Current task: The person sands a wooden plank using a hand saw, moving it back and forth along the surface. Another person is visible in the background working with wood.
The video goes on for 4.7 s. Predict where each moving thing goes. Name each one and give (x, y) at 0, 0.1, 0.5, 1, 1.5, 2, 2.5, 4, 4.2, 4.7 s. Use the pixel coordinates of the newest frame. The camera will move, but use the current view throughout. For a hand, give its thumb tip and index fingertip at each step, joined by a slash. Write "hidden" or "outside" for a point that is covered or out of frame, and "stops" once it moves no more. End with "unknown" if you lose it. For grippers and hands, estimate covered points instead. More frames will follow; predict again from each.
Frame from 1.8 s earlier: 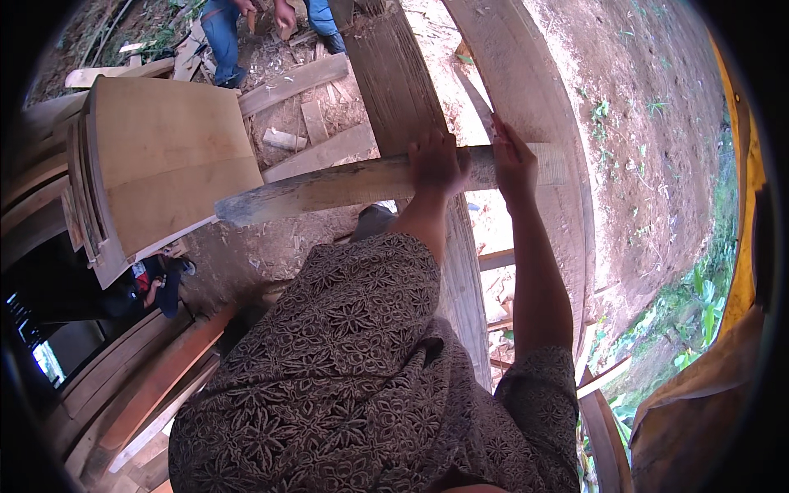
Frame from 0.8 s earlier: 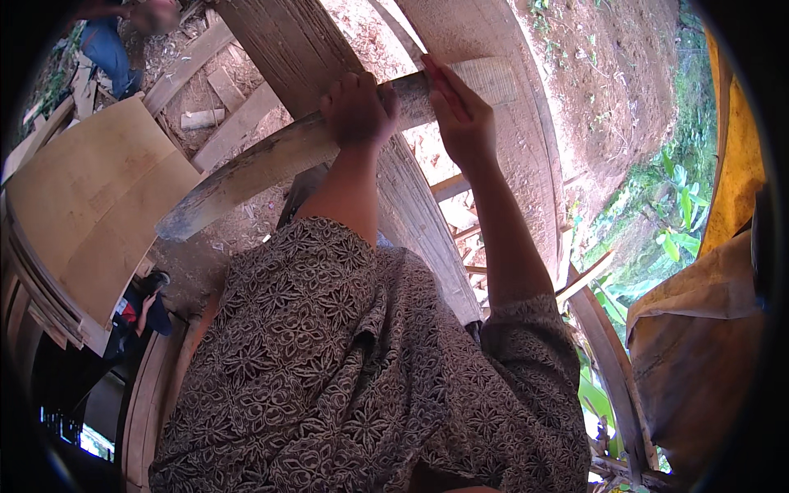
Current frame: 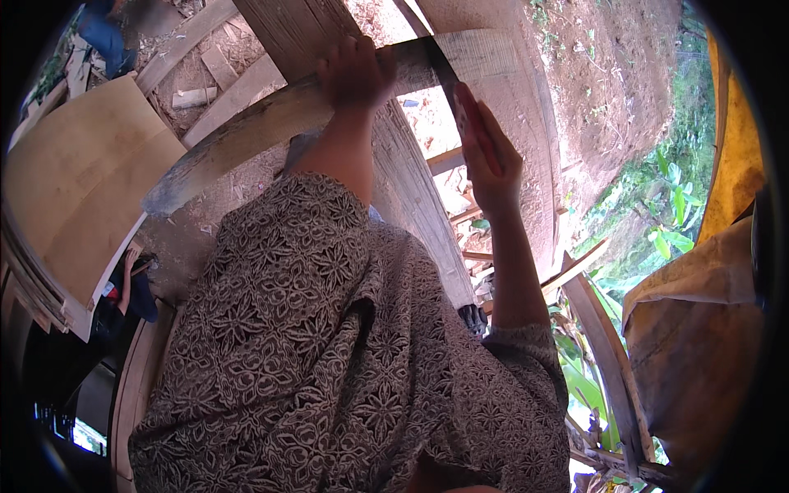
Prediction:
hand saw with red handle: (451, 89) (478, 151) (424, 23) (486, 179) (477, 143) (423, 19) (473, 149) (435, 49) (427, 28) (454, 106)
right hand: (468, 140)/(476, 107) (496, 216)/(505, 178) (439, 60)/(444, 34) (507, 248)/(513, 209) (495, 205)/(500, 164) (435, 40)/(439, 18) (490, 214)/(496, 171) (457, 99)/(457, 70) (445, 72)/(446, 45) (476, 156)/(482, 124)

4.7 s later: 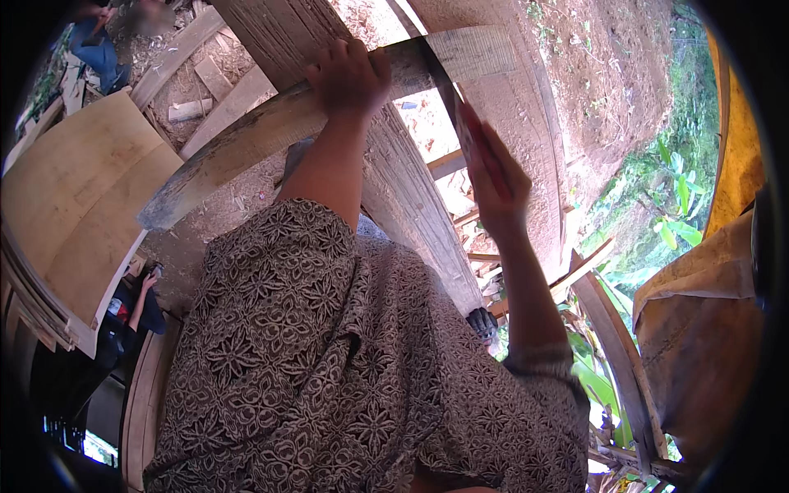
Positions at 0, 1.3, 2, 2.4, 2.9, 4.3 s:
hand saw with red handle: (451, 101) (487, 178) (488, 176) (442, 76) (433, 30) (417, 21)
right hand: (477, 154)/(482, 119) (505, 243)/(513, 203) (513, 238)/(516, 201) (466, 127)/(472, 95) (446, 69)/(445, 43) (443, 57)/(441, 38)

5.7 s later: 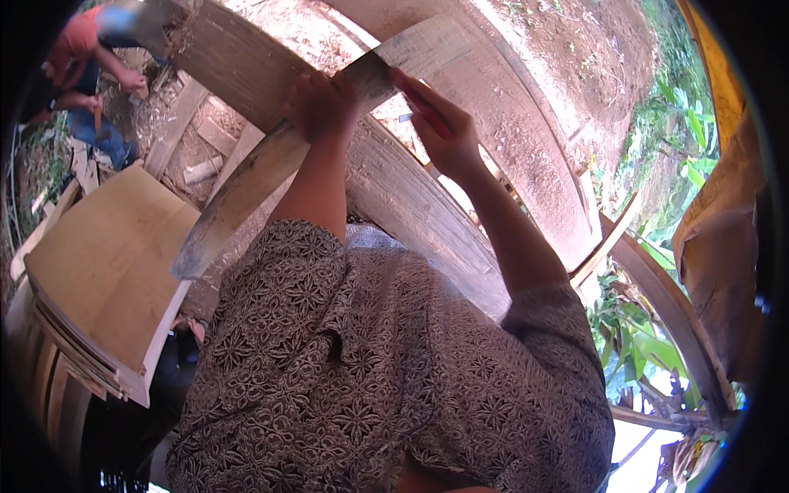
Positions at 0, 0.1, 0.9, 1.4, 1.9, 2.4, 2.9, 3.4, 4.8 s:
hand saw with red handle: (388, 69) (357, 39) (418, 107) (457, 140) (363, 44) (485, 192) (348, 30) (476, 186) (485, 169)
weathered wooden plank: (286, 148) (281, 149) (298, 102) (291, 113) (287, 117) (274, 141) (281, 152) (285, 144) (288, 149)
left hand: (333, 77)/(316, 85) (332, 76)/(314, 83) (315, 58)/(298, 60) (316, 70)/(298, 74) (324, 66)/(306, 71) (322, 72)/(307, 76) (337, 79)/(320, 82) stops
right hand: (414, 115)/(406, 82) (367, 65)/(363, 46) (421, 143)/(412, 112) (464, 190)/(460, 154) (379, 80)/(367, 56) (502, 245)/(509, 211) (371, 60)/(362, 39) (506, 240)/(506, 207) (527, 221)/(522, 188)

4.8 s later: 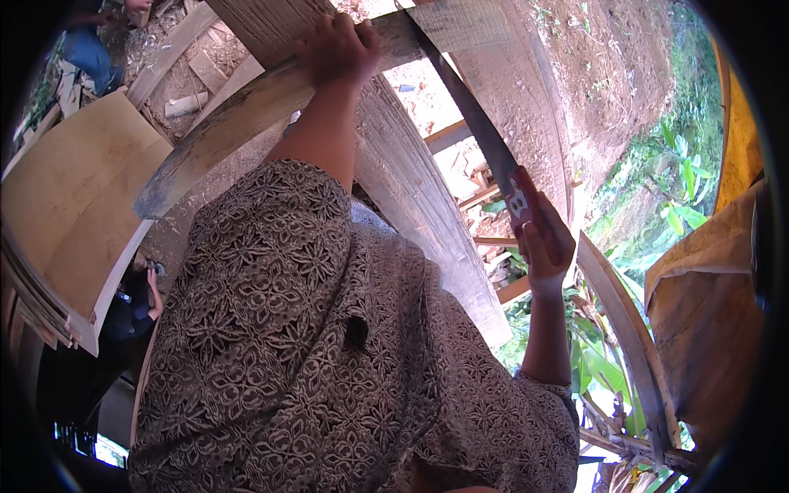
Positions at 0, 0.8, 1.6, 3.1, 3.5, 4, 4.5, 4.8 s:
hand saw with red handle: (499, 160) (479, 165) (550, 318) (578, 325) (552, 327) (531, 324) (510, 317) (532, 312)
weathered wooden plank: (290, 89) (288, 79) (302, 121) (307, 112) outside outside (368, 72) (337, 59)
left hand: (364, 26)/(344, 26) (219, 147)/(212, 110) (235, 177)/(216, 165) (219, 200)/(213, 171) (260, 139)/(254, 111) (351, 62)/(337, 21) (387, 96)/(376, 83) (375, 104)/(367, 111)
right hand: (528, 224)/(532, 190) (485, 223)/(501, 205) (599, 376)/(621, 329) (570, 367)/(580, 355) (552, 364)/(553, 356) (537, 366)/(538, 358) (523, 373)/(523, 364) (533, 383)/(536, 371)

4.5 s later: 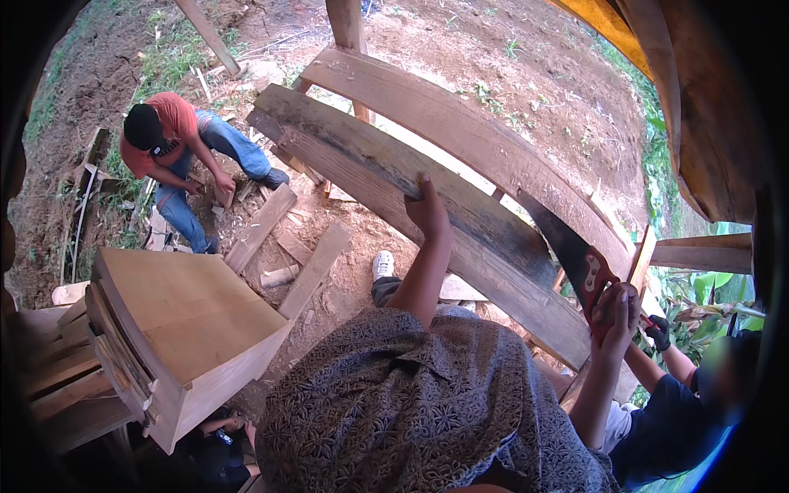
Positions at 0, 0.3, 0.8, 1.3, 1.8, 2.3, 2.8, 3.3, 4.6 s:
hand saw with red handle: (574, 256) (592, 251) (546, 231) (563, 245) (598, 282) (526, 230) (502, 277) (520, 284) (546, 235)
weathered wooden plank: (413, 173) (393, 191) (381, 184) (389, 188) (430, 182) (403, 149) (409, 156) (431, 130) (433, 131)
left hand: (427, 175)/(420, 183) (427, 209)/(425, 223) (354, 194)/(359, 161) (322, 176)/(346, 147) (339, 186)/(358, 149) (379, 184)/(367, 157) (384, 192)/(365, 161) (416, 170)/(391, 147) (390, 161)/(369, 165)
right hand: (622, 291)/(616, 287) (642, 301)/(637, 293) (597, 257)/(592, 253) (607, 322)/(611, 303) (603, 328)/(611, 321) (539, 278)/(550, 267) (510, 319)/(501, 319) (532, 332)/(525, 338) (589, 280)/(578, 295)

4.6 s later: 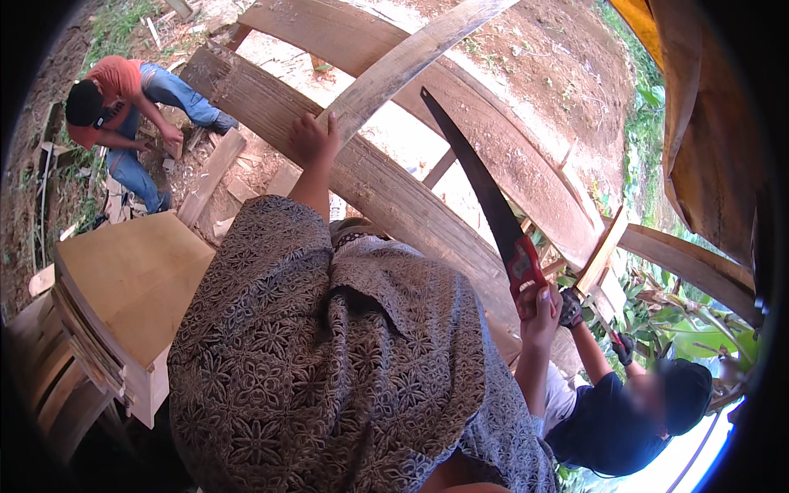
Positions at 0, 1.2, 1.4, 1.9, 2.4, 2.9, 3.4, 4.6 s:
hand saw with red handle: (499, 222) (421, 159) (359, 110) (396, 135) (341, 94) (429, 160) (335, 79) (407, 144)
right hand: (541, 284)/(527, 296) (460, 195)/(471, 214) (380, 130)/(395, 147) (430, 162)/(432, 179) (357, 113)/(370, 127) (475, 193)/(470, 208) (336, 81)/(337, 90) (441, 172)/(445, 188)

